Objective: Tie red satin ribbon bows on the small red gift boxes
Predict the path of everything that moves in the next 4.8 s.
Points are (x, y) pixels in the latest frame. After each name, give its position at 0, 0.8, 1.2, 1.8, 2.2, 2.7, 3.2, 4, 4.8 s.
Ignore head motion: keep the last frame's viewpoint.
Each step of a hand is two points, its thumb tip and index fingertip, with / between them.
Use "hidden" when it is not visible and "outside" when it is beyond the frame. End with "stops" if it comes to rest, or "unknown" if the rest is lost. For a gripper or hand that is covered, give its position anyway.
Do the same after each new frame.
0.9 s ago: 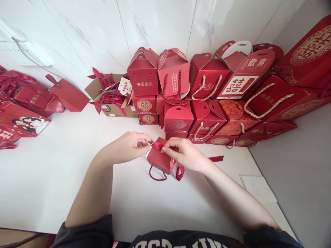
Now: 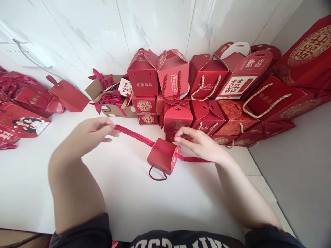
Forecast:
small red gift box with cord handles: (163, 156) (166, 159) (166, 161) (166, 160) (166, 167) (166, 172) (166, 167) stops
red satin ribbon: (154, 145) (169, 153) (167, 154) (166, 154) (174, 155) (167, 132) (170, 130) (174, 138) (176, 138)
left hand: (118, 128)/(117, 133) (158, 153)/(151, 155) (159, 158)/(150, 160) (147, 154)/(140, 159) (156, 153)/(158, 162) (165, 133)/(163, 108) (177, 121)/(169, 118) (190, 126)/(178, 125) (180, 169)/(184, 144)
right hand: (177, 140)/(176, 143) (181, 162)/(184, 164) (178, 158)/(180, 162) (181, 147)/(191, 154) (190, 144)/(191, 157) (205, 120)/(193, 131) (184, 121)/(180, 129) (197, 117)/(203, 123) (197, 121)/(198, 123)

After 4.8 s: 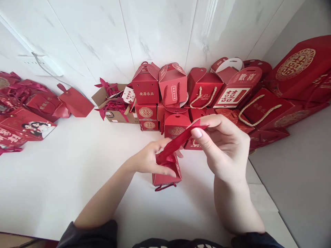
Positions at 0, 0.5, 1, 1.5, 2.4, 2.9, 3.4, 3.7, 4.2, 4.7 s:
small red gift box with cord handles: (167, 173) (165, 175) (170, 170) (175, 171) (177, 169) (178, 172) (179, 174) (179, 174) (176, 175) (180, 170)
red satin ribbon: (175, 144) (196, 148) (205, 138) (202, 139) (196, 134) (198, 136) (177, 147) (179, 146) (184, 160) (178, 163)
left hand: (179, 173)/(183, 150) (175, 186)/(178, 164) (177, 178)/(178, 156) (183, 177)/(180, 162) (177, 164)/(182, 165) (181, 171)/(177, 171) (181, 173)/(179, 172) (181, 173)/(176, 173) (181, 166)/(179, 173) (180, 168)/(168, 175)
right hand: (193, 130)/(194, 131) (224, 131)/(230, 134) (237, 115)/(242, 113) (221, 126)/(224, 126) (217, 109)/(222, 114) (221, 111)/(222, 114) (184, 161)/(185, 162) (185, 153)/(187, 157) (190, 182)/(191, 190) (150, 189)/(150, 192)

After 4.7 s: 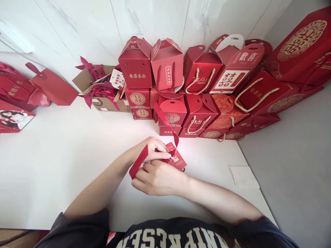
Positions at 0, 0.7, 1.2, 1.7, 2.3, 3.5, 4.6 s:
small red gift box with cord handles: (173, 158) (169, 167) (170, 169) (171, 172) (166, 173) (167, 172) (166, 162)
red satin ribbon: (172, 151) (166, 155) (167, 160) (171, 163) (167, 161) (166, 162) (167, 158)
left hand: (173, 155)/(161, 162) (170, 165)/(162, 167) (170, 167)/(169, 168) (172, 168)/(172, 170) (166, 166)/(160, 172) (171, 167)/(165, 169) (165, 158)/(168, 158)
right hand: (143, 177)/(143, 180) (169, 148)/(169, 148) (174, 159)/(182, 157) (169, 156)/(178, 162) (172, 163)/(175, 158) (170, 161)/(175, 161) (177, 175)/(170, 171)

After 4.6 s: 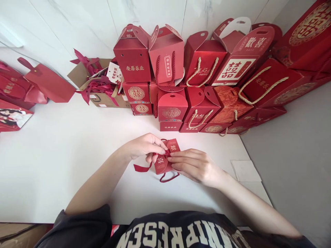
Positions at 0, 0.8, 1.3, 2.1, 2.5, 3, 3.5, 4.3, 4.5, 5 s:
small red gift box with cord handles: (167, 158) (170, 161) (173, 156) (174, 156) (175, 157) (175, 158) (175, 157) (173, 157) stops
red satin ribbon: (168, 154) (173, 159) (171, 159) (173, 156) (174, 155) (175, 151) (177, 148) (182, 150) (182, 150) (183, 153)
left hand: (166, 153)/(169, 154) (166, 156)/(169, 156) (172, 145)/(172, 147) (172, 147)/(172, 149) (172, 148)/(172, 151) stops
right hand: (178, 170)/(171, 167) (175, 149)/(171, 150) (179, 146)/(176, 145) (182, 148)/(183, 149) (182, 149)/(184, 149) (186, 150)/(191, 150) (187, 138)/(193, 139) (186, 141)/(183, 150) (188, 139)/(191, 153) (187, 145)/(187, 163)

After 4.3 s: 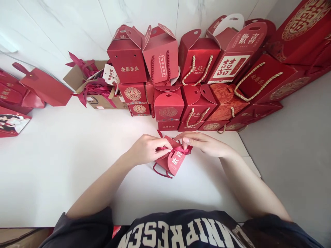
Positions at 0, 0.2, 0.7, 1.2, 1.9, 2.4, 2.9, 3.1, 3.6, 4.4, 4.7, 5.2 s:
red satin ribbon: (179, 149) (180, 149) (181, 152) (176, 148) (171, 150) (169, 153) (169, 154) (170, 155) (171, 153) stops
left hand: (167, 149)/(169, 150) (167, 150)/(169, 151) (168, 149)/(169, 150) (166, 149)/(168, 148) (163, 151)/(156, 154) (157, 159)/(149, 161) (152, 168)/(150, 169) (159, 169)/(160, 170) (168, 155)/(169, 160) (162, 148)/(164, 149) (164, 155)/(163, 154) (155, 158)/(154, 159)
right hand: (184, 140)/(181, 149) (186, 138)/(189, 151) (185, 144)/(185, 162) (177, 145)/(182, 152) (181, 148)/(192, 152) (181, 151)/(186, 153) (180, 150)/(189, 152) (180, 150)/(189, 152) (181, 151)/(187, 153) (188, 159)/(192, 163) (188, 152)/(195, 159) (188, 147)/(191, 154)

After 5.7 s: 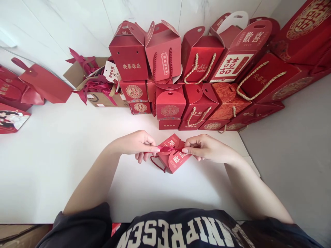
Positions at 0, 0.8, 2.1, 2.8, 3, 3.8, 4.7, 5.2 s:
left hand: (162, 151)/(153, 157) (171, 162)/(172, 165) (175, 153)/(168, 153) (175, 148)/(171, 149) (174, 145)/(169, 147) (172, 141)/(163, 149) (171, 142)/(160, 148) (171, 141)/(161, 147)
right hand: (183, 150)/(192, 156) (183, 142)/(192, 147) (176, 149)/(170, 148) (179, 144)/(179, 147) (183, 142)/(185, 144) (174, 150)/(176, 145) (176, 148)/(176, 137) (176, 148)/(174, 147)

